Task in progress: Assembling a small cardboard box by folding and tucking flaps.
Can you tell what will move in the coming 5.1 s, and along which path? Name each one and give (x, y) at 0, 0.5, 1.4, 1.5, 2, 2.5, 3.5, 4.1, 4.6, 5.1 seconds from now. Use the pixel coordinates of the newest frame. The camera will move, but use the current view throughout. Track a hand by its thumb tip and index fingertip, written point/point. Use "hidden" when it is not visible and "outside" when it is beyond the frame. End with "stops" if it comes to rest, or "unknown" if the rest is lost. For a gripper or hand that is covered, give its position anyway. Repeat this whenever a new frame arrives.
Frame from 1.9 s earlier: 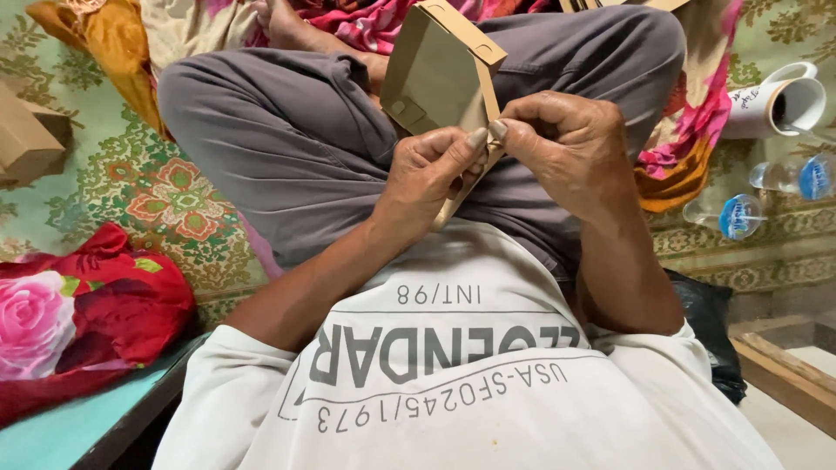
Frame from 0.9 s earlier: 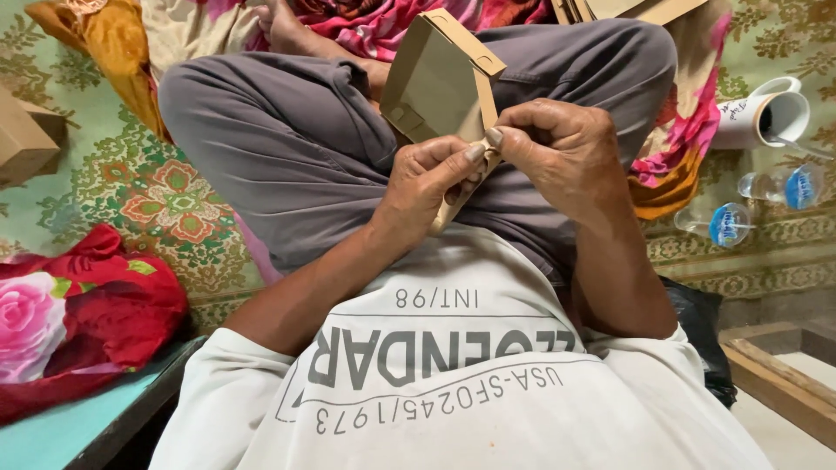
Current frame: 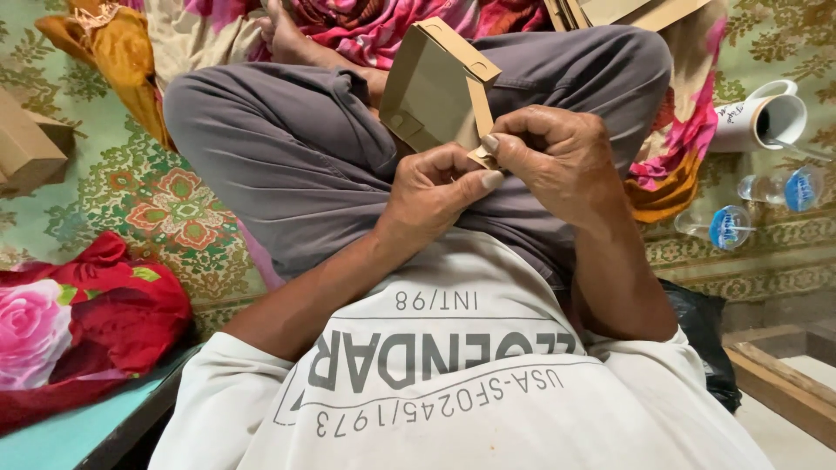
left hand: (495, 180)/(484, 184) (493, 184)/(489, 165) (473, 170)/(485, 154) (476, 169)/(485, 151) (464, 155)/(469, 141) (475, 157)/(477, 150) (475, 149)/(479, 145) (476, 169)/(474, 142) (475, 160)/(477, 149) (480, 155)/(480, 147)

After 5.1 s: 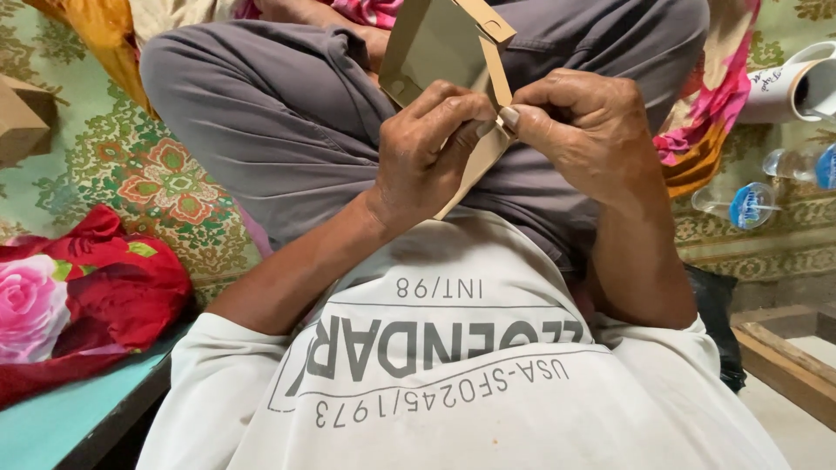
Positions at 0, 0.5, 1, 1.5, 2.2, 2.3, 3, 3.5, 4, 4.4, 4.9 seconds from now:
small brown cardboard box: (451, 70) (448, 70) (446, 68) (447, 67) (477, 28) (488, 21) (414, 54) (410, 57) (407, 55) (406, 54) (414, 39)
left hand: (490, 125)/(490, 116) (491, 123)/(490, 118) (482, 123)/(486, 116) (470, 118)/(476, 108) (495, 94)/(488, 73) (499, 85)/(495, 61) (446, 131)/(451, 119) (431, 136)/(448, 132) (435, 136)/(450, 130) (437, 133)/(450, 127) (440, 92)/(456, 85)
right hand: (513, 115)/(512, 113) (513, 118)/(513, 115) (510, 117)/(507, 113) (509, 118)/(506, 113) (518, 41)/(510, 30) (532, 22)/(520, 22) (478, 101)/(474, 96) (473, 107)/(470, 102) (472, 116)/(470, 107) (461, 116)/(469, 107) (486, 66)/(484, 54)

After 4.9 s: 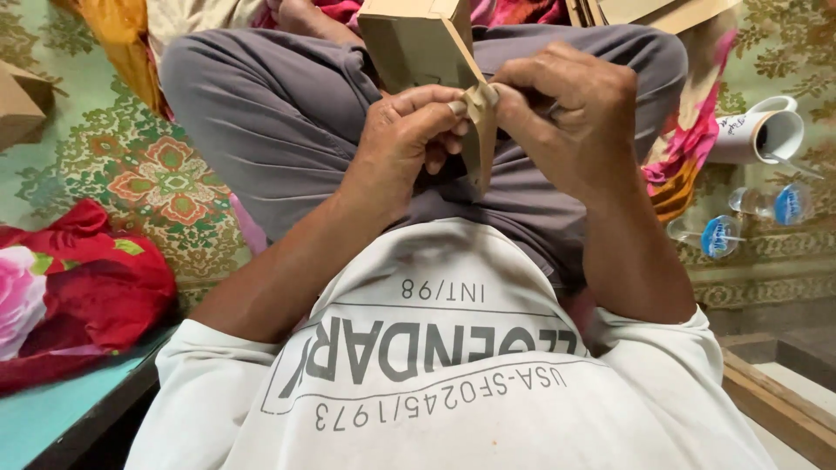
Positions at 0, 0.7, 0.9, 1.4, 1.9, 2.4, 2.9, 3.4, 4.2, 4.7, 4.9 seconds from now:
small brown cardboard box: (434, 63) (423, 59) (423, 61) (420, 60) (417, 63) stops
left hand: (452, 112)/(467, 107) (446, 104)/(457, 105) (444, 107)/(456, 106) (443, 103)/(457, 104) (441, 117)/(455, 103) (448, 120)/(450, 100) (448, 131)/(454, 109) (444, 125)/(448, 108) (440, 133)/(444, 110) (445, 133)/(445, 105) (447, 133)/(445, 105)
right hand: (499, 92)/(498, 82) (482, 89)/(489, 78) (483, 89)/(489, 80) (484, 85)/(494, 80) (483, 88)/(488, 81) (482, 88)/(486, 84) (484, 87)/(490, 84) (480, 99)/(479, 92) (475, 107)/(469, 98) (475, 109)/(471, 98) (477, 103)/(472, 95)

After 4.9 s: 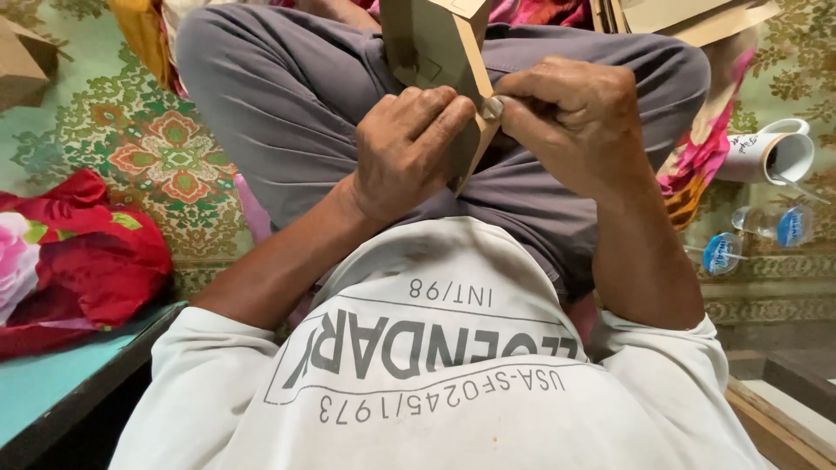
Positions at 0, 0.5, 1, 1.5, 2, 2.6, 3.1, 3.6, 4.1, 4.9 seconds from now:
small brown cardboard box: (444, 60) (445, 62) (443, 64) (439, 65) (439, 63) (437, 63) (439, 66) (441, 74) (456, 78) (458, 81)
left hand: (468, 131)/(470, 103) (457, 126)/(461, 100) (448, 129)/(458, 102) (447, 129)/(456, 103) (443, 126)/(453, 101) (449, 129)/(460, 104) (466, 159)/(472, 131) (454, 147)/(468, 152) (497, 160)/(510, 170) (495, 164)/(505, 171)
right hand: (502, 102)/(498, 94) (487, 104)/(487, 99) (482, 106)/(477, 95) (489, 120)/(479, 104) (488, 114)/(483, 103) (490, 108)/(486, 99) (486, 126)/(480, 113) (492, 139)/(484, 127) (534, 145)/(530, 136) (531, 154)/(527, 138)

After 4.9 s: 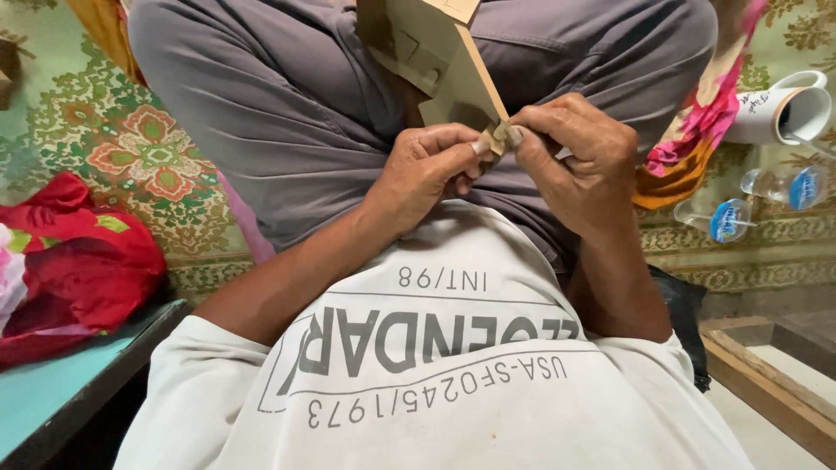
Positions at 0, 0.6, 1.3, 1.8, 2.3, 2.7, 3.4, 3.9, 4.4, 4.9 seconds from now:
small brown cardboard box: (435, 63) (494, 68) (480, 67) (477, 69) (464, 75) (456, 73) (491, 69) (533, 107) (467, 124) (468, 120)
left hand: (479, 149)/(491, 156) (494, 190)/(484, 128) (475, 179)/(477, 153) (469, 171)/(471, 152) (455, 156)/(457, 148) (483, 177)/(469, 148) (434, 139)/(452, 105) (429, 185)/(454, 169) (372, 167)/(385, 168) (384, 145)/(400, 120)
right hand: (515, 137)/(510, 120) (617, 78)/(607, 82) (578, 96)/(595, 69) (555, 93)/(586, 61) (551, 89)/(548, 85) (537, 105)/(539, 104) (605, 44)/(588, 66) (668, 140)/(640, 108) (552, 184)/(562, 162) (558, 141)/(568, 123)

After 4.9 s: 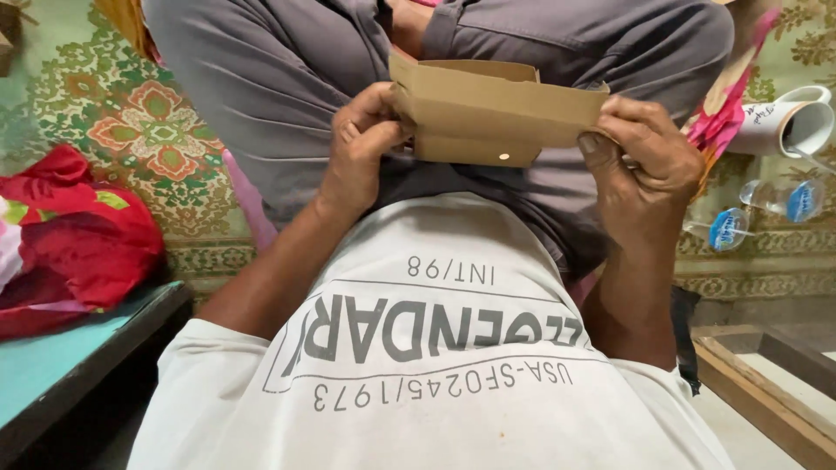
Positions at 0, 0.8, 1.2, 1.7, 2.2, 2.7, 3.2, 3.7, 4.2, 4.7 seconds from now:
small brown cardboard box: (486, 112) (488, 95) (474, 98) (467, 109) (477, 118) (474, 124) (471, 122) (481, 126) (475, 143) (475, 131)
left hand: (399, 134)/(417, 109) (348, 64)/(402, 73) (389, 75)/(403, 60) (405, 103)/(412, 96) (392, 117)/(398, 101) (396, 144)/(408, 130) (385, 113)/(401, 108) (379, 73)/(391, 96) (380, 89)/(391, 105) (373, 86)/(392, 95)
right hand: (578, 137)/(589, 119) (590, 118)/(589, 104) (576, 111)/(574, 95) (574, 111)/(569, 96) (592, 114)/(590, 102) (585, 113)/(583, 98) (582, 118)/(574, 109) (605, 111)/(587, 113) (574, 127)/(559, 113) (595, 123)/(588, 101)

